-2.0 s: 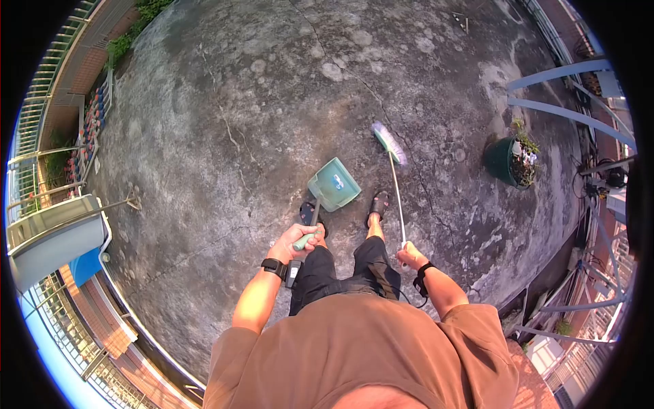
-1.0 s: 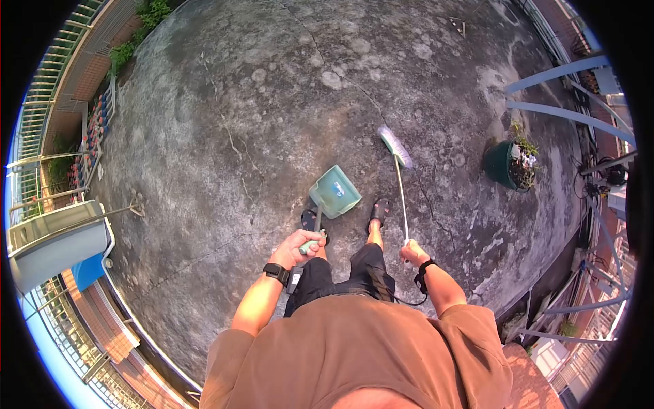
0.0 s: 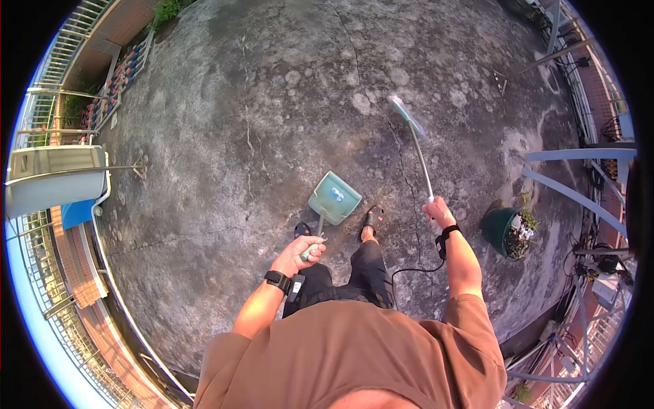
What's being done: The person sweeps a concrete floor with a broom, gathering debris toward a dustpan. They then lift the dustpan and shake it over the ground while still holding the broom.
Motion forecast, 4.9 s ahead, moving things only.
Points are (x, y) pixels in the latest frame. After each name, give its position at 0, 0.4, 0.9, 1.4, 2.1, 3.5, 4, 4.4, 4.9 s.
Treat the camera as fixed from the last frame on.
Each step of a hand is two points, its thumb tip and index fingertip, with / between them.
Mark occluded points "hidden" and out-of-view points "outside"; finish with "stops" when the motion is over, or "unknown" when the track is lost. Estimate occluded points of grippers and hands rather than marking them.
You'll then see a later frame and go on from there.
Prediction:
green long-handled dustpan: (334, 199) (341, 187) (310, 192) (296, 192) (308, 163) (322, 142) (318, 140) (287, 143) (275, 144)
broom with purple bristles: (411, 126) (362, 174) (357, 134) (335, 175) (349, 80) (348, 109) (336, 105) (332, 102) (294, 125)
left hand: (320, 240)/(317, 243) (325, 227)/(326, 232) (327, 221)/(323, 224) (324, 218)/(320, 222) (315, 200)/(311, 205) (303, 189)/(308, 194) (301, 179)/(304, 185) (300, 180)/(301, 183) (289, 165)/(289, 170)
right hand: (425, 209)/(427, 211) (409, 272)/(409, 269) (418, 231)/(422, 228) (385, 275)/(388, 278) (405, 156)/(409, 158) (400, 196)/(401, 196) (418, 183)/(422, 180) (374, 194)/(377, 197) (383, 190)/(387, 186)

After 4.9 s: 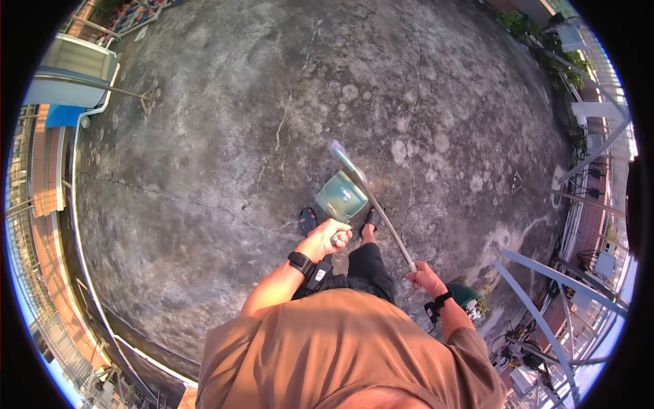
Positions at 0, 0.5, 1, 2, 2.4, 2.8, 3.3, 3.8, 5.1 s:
green long-handled dustpan: (341, 197) (374, 188) (357, 196) (391, 194) (377, 203) (336, 232) (295, 247) (273, 220) (237, 231)
broom with purple bristles: (357, 175) (402, 112) (359, 186) (384, 193) (425, 155) (349, 217) (324, 176) (313, 115) (273, 175)
left hand: (348, 226)/(346, 231) (357, 233)/(361, 230) (366, 230)/(365, 233) (367, 238)/(366, 243) (360, 254)/(359, 261) (356, 252)/(354, 258) (305, 282)/(305, 288) (280, 268)/(279, 274) (264, 259)/(266, 264)
right hand: (408, 275)/(412, 273) (417, 202)/(418, 202) (419, 289)/(423, 286) (447, 276)/(449, 273) (433, 248)/(434, 246) (398, 298)/(401, 298) (386, 279)/(391, 275) (360, 186)/(367, 191) (328, 267)/(332, 271)

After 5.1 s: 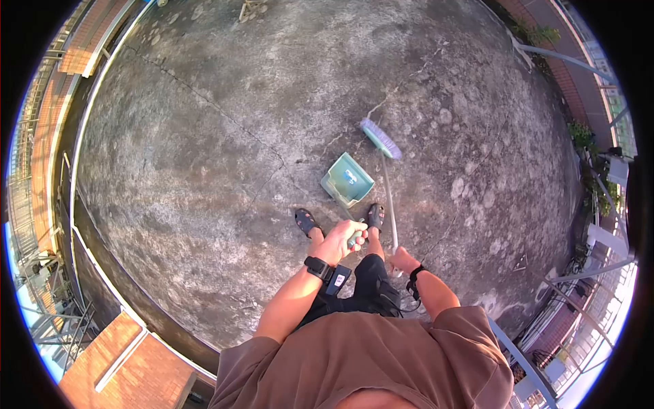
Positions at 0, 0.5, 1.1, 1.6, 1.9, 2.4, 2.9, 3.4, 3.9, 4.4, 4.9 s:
green long-handled dustpan: (346, 181) (344, 188) (300, 179) (266, 186) (263, 181) (257, 155) (217, 168) (204, 166) (206, 166) (208, 136) (229, 91)
broom with purple bristles: (382, 148) (354, 171) (366, 93) (297, 184) (308, 122) (337, 73) (251, 170) (302, 103) (239, 172) (273, 75) (293, 65)
left hand: (363, 225)/(362, 231) (365, 229)/(365, 233) (312, 232)/(310, 236) (283, 220)/(282, 226) (269, 230)/(268, 236) (246, 216)/(246, 223) (221, 200)/(218, 205) (215, 208)/(212, 211) (208, 201)/(203, 205) (202, 178)/(200, 183) (209, 140)/(209, 146)
right hand: (392, 260)/(393, 265) (407, 288)/(411, 288) (390, 185)/(393, 189) (378, 281)/(381, 279) (388, 223)/(393, 221) (364, 164)/(366, 166) (318, 265)/(324, 262) (328, 198)/(332, 200) (290, 274)/(295, 275) (322, 162)/(327, 163) (323, 155)/(330, 153)

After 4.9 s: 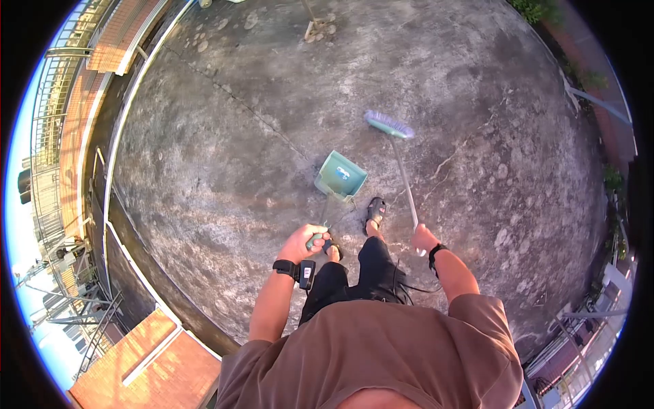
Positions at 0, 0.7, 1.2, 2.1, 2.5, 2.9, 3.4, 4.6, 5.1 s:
green long-handled dustpan: (340, 177) (301, 175) (283, 165) (273, 166) (257, 172) (273, 164) (285, 154) (370, 135) (370, 135)
broom with purple bristles: (390, 133) (357, 119) (341, 145) (338, 105) (302, 177) (344, 98) (342, 119) (425, 133) (401, 132)
left hand: (323, 231)/(322, 237) (298, 220)/(295, 225) (282, 207)/(282, 212) (276, 202)/(275, 208) (266, 196)/(268, 201) (272, 195)/(271, 202) (272, 199)/(273, 206) (348, 182)/(344, 189) (345, 171)/(341, 173)
right hand: (415, 238)/(419, 234) (400, 224)/(405, 222) (378, 255)/(384, 250) (365, 200)/(371, 200) (365, 274)/(371, 274) (401, 189)/(405, 192) (383, 223)/(389, 220) (409, 238)/(409, 241) (408, 257)/(413, 258)

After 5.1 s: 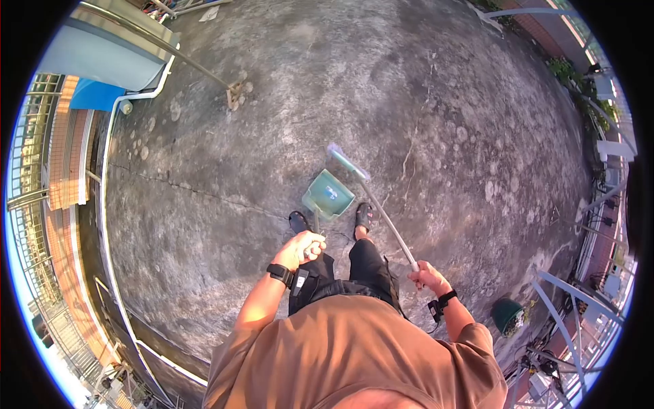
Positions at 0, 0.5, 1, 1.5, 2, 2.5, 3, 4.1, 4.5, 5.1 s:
green long-handled dustpan: (328, 196) (301, 196) (275, 189) (285, 146) (312, 135) (358, 131) (357, 137) (459, 211) (471, 214) (482, 206)
broom with purple bristles: (355, 172) (340, 180) (294, 143) (327, 90) (325, 138) (434, 115) (363, 145) (449, 210) (480, 230) (452, 210)
left hand: (323, 238)/(320, 242) (315, 239)/(313, 245) (283, 223)/(279, 225) (294, 192)/(293, 197) (296, 180)/(294, 187) (332, 175)/(329, 177) (338, 161)/(332, 161) (433, 218)/(431, 216) (444, 221)/(442, 219) (465, 213)/(464, 213)
right hand: (410, 275)/(415, 274) (353, 283)/(354, 288) (361, 248)/(367, 243) (366, 170)/(368, 172) (400, 233)/(403, 232) (415, 193)/(416, 197) (360, 257)/(361, 256) (402, 292)/(400, 292) (422, 299)/(423, 300) (382, 266)/(382, 266)

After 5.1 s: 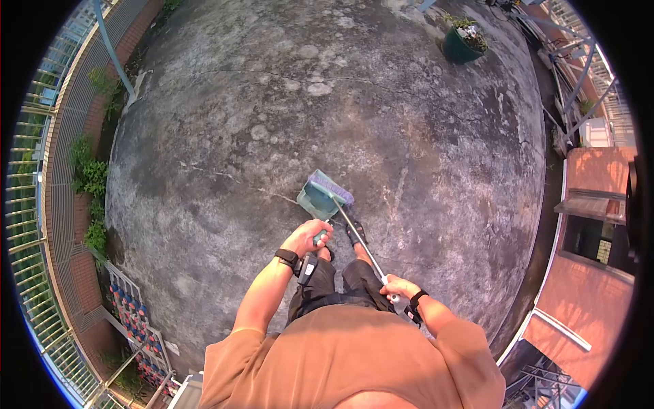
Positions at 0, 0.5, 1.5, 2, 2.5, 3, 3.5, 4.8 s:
green long-handled dustpan: (321, 197) (353, 179) (434, 132) (415, 88) (400, 74) (431, 62) (437, 61) (388, 36)
broom with purple bristles: (334, 195) (402, 143) (431, 143) (453, 96) (407, 105) (460, 60) (432, 87) (402, 63)
left hand: (329, 228)/(329, 229) (348, 217)/(349, 218) (423, 150)/(420, 151) (415, 113)/(412, 112) (406, 93)/(403, 93) (424, 77)/(420, 77) (429, 73)/(427, 73) (403, 54)/(400, 54)
right hand: (382, 291)/(384, 287) (431, 242)/(435, 240) (459, 231)/(459, 231) (444, 157)/(444, 160) (452, 189)/(454, 188) (476, 114)/(478, 115) (480, 160)/(478, 162) (472, 121)/(472, 120)

